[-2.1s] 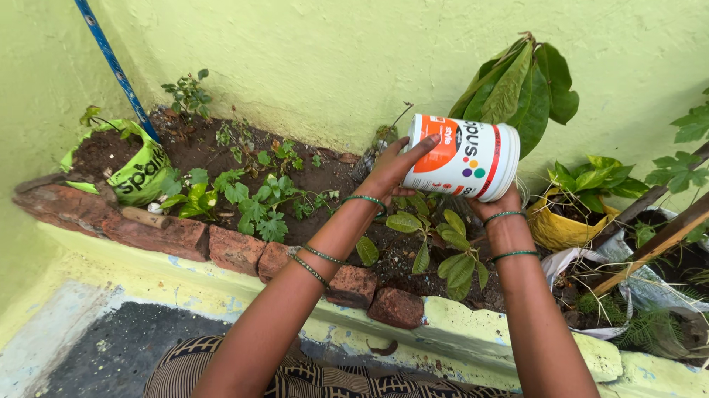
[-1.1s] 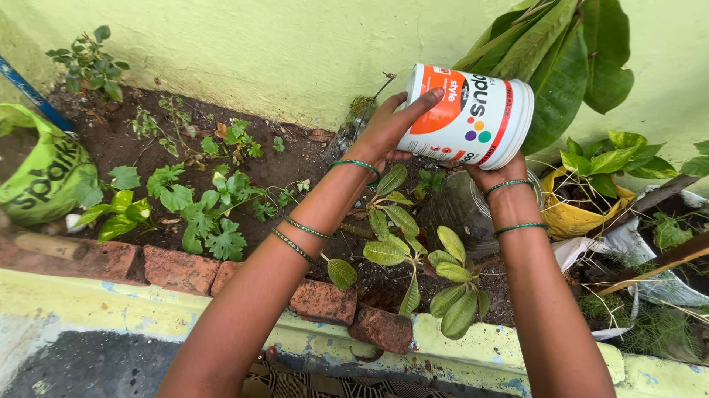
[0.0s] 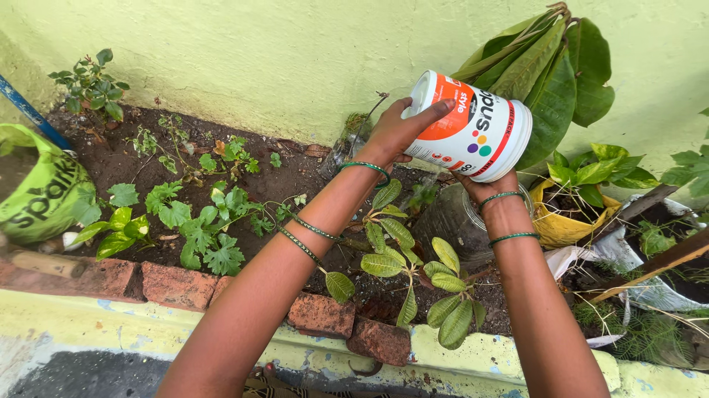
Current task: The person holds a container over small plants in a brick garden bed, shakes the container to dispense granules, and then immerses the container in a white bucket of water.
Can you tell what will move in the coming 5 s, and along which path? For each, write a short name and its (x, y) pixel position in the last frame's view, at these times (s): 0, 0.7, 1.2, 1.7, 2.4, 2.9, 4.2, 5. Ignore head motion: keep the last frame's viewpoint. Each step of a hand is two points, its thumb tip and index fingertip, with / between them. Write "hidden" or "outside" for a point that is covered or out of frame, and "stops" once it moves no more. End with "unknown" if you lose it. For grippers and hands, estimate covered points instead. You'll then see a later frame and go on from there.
small white and orange Opus paint container: (468, 127) (468, 146) (554, 207) (646, 335) outside outside outside outside
left hand: (446, 108)/(411, 104) (445, 125)/(421, 127) (543, 192)/(512, 178) (634, 320)/(577, 280) outside outside outside outside
right hand: (498, 138)/(479, 128) (502, 149)/(480, 139) (588, 213)/(567, 197) (689, 345)/(669, 321) outside outside outside outside

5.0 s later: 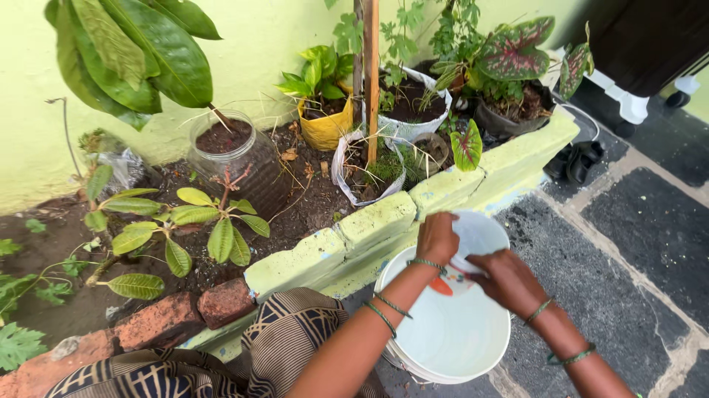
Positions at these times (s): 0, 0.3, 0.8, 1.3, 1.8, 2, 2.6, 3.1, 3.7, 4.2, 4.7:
small white and orange Opus paint container: (465, 252) (454, 192) (352, 81) (188, 74) (203, 91) (209, 106) (221, 110) (226, 109) (231, 99) (233, 95) (232, 89)
left hand: (447, 230)/(456, 219) (440, 162)/(448, 140) (290, 102)/(330, 102) (126, 108)/(193, 83) (122, 120)/(176, 104) (136, 128)/(188, 117) (146, 118)/(190, 116) (144, 115)/(189, 116) (145, 107)/(182, 110) (152, 110)/(184, 109) (147, 107)/(187, 105)
right hand: (467, 277)/(465, 260) (461, 217)/(464, 198) (353, 102)/(360, 75) (193, 72)/(194, 41) (264, 27)/(237, 35) (271, 46)/(245, 50) (284, 60)/(257, 59) (290, 74)/(268, 69) (292, 70)/(277, 66) (293, 68)/(278, 60) (292, 67)/(278, 58)

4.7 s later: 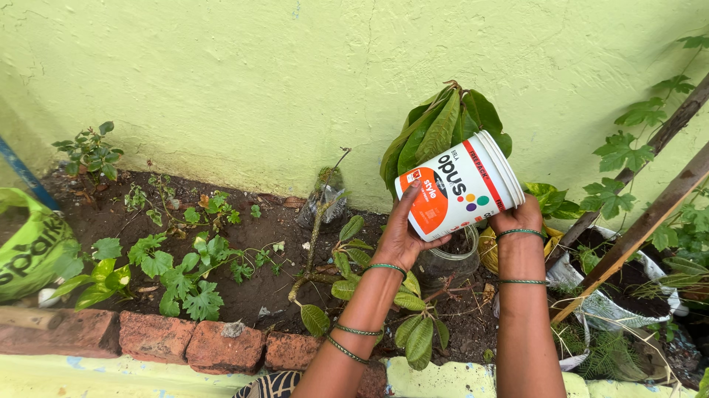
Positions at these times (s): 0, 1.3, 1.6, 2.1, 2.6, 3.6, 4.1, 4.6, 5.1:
left hand: (414, 187)/(425, 188) (421, 188)/(414, 184) (421, 186)/(412, 181) stops

